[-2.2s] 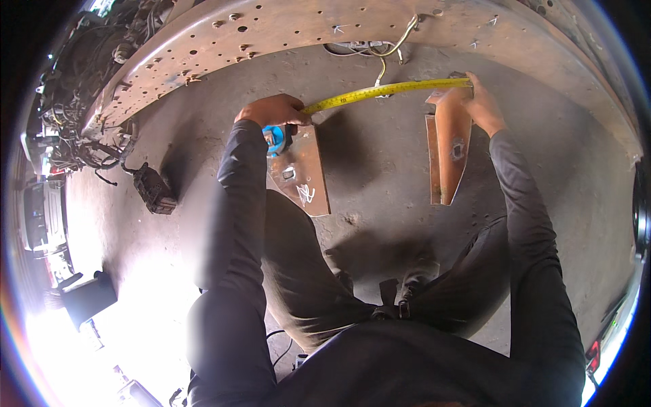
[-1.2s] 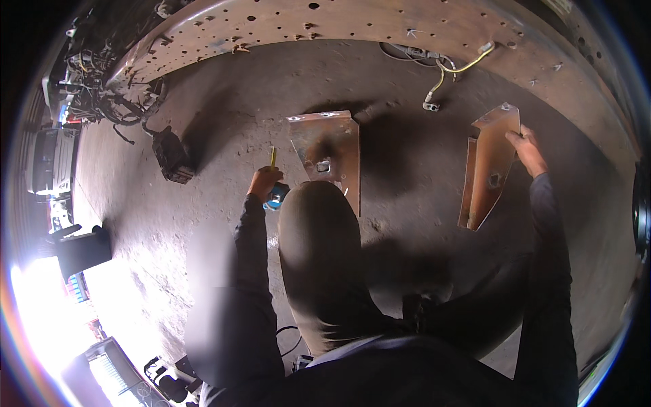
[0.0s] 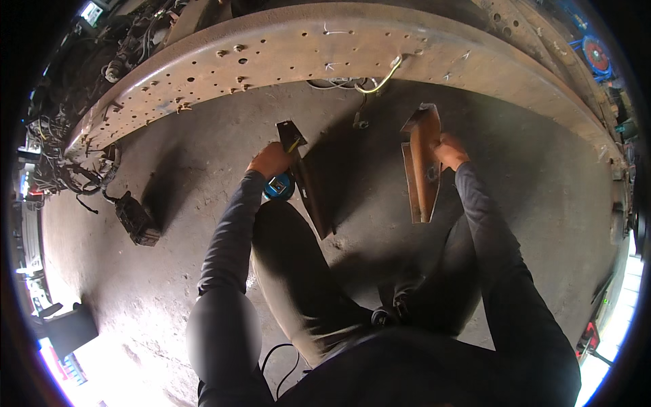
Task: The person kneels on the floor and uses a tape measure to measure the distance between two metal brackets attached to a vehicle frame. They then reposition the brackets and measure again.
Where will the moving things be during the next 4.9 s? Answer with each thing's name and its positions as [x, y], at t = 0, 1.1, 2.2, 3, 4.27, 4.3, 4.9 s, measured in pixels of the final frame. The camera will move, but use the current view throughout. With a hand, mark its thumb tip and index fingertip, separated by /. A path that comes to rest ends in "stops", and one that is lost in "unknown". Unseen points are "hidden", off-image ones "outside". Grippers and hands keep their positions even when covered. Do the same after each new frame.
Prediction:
blue tape measure with yellow blade: [279, 186] [275, 178] [265, 176] [314, 236] [255, 179] stops
rusty tapered steel bracket: [423, 163] [415, 175] stops
left hand: [292, 156]/[281, 154] [293, 154]/[284, 146] [278, 147]/[271, 147] [348, 224]/[341, 222] [282, 159]/[279, 158] stops
right hand: [432, 142]/[437, 141] [424, 156]/[430, 156] [424, 142]/[440, 137] [360, 221]/[357, 201] [432, 137]/[432, 135] stops

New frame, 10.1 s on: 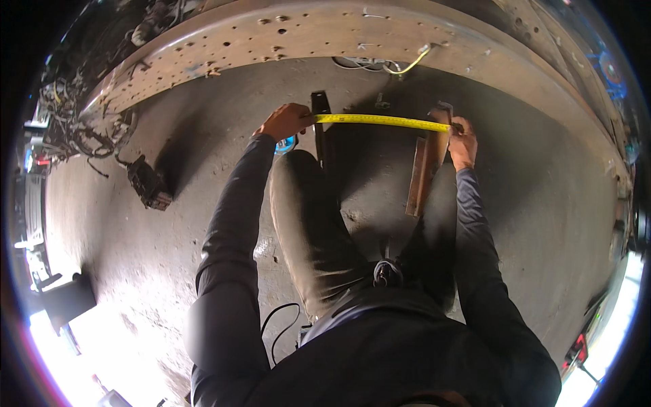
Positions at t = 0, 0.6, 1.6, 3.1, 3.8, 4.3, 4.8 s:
blue tape measure with yellow blade: [286, 143] [290, 142] [297, 139] [302, 143] stops
left hand: [316, 118]/[308, 122] [314, 116]/[311, 115] [311, 112]/[317, 82] stops

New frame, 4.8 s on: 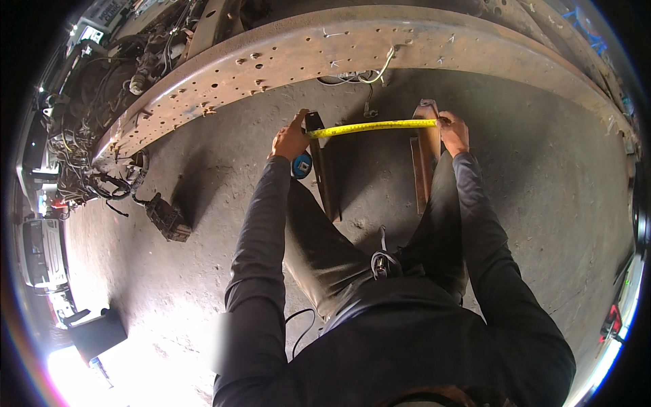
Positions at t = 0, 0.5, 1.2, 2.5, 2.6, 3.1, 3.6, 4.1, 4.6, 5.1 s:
right hand: [438, 119]/[441, 113] [438, 120]/[440, 114] [440, 119]/[441, 113] [437, 120]/[439, 116] [438, 120]/[439, 117] [437, 120]/[438, 116] [438, 115]/[438, 110] [434, 103]/[434, 99] stops

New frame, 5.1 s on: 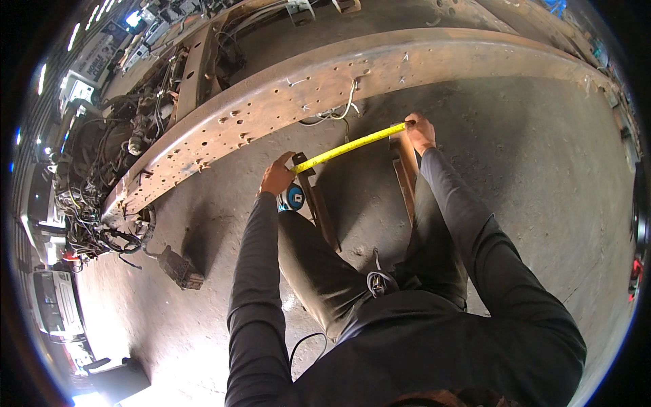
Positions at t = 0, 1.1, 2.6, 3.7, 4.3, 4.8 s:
blue tape measure with yellow blade: [292, 197] [295, 192] [290, 145] [285, 131] [293, 120] [295, 117]
left hand: [293, 173]/[293, 153] [288, 168]/[288, 164] [286, 114]/[287, 111] [282, 98]/[280, 95] [280, 92]/[274, 89] [280, 92]/[272, 89]
right hand: [407, 121]/[407, 119] [403, 122]/[404, 119] [409, 54]/[410, 53] stops

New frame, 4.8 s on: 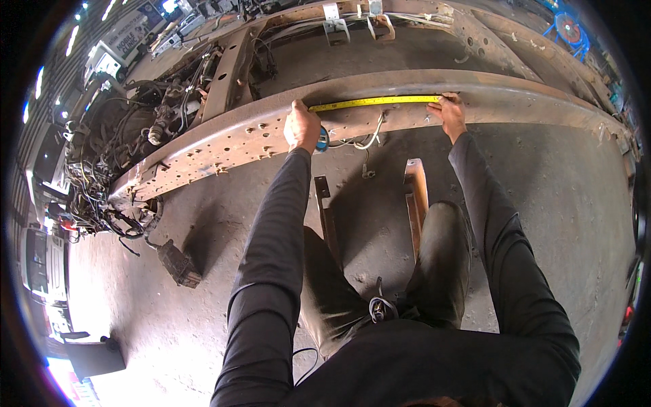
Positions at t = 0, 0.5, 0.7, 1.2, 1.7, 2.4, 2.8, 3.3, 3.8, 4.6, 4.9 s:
blue tape measure with yellow blade: [320, 139] [322, 139] [322, 138] [323, 138] [323, 138] [323, 138] [322, 139] [308, 167] [281, 275] [269, 280] [294, 301]
left hand: [310, 112]/[303, 108] [309, 112]/[303, 109] [310, 112]/[303, 109] [311, 111]/[304, 110] [309, 111]/[304, 110] [310, 111]/[304, 110] [311, 112]/[304, 110] [310, 135]/[309, 135] [296, 235]/[301, 230] [262, 262]/[263, 259] [286, 280]/[287, 280]
right hand: [440, 96]/[439, 94] [440, 96]/[439, 94] [440, 96]/[440, 94] [441, 94]/[438, 93] [439, 94]/[437, 94] [439, 97]/[438, 96] [423, 159]/[440, 146] [426, 188]/[428, 185] [424, 183]/[425, 179] [425, 188]/[426, 181] [426, 187]/[432, 182]

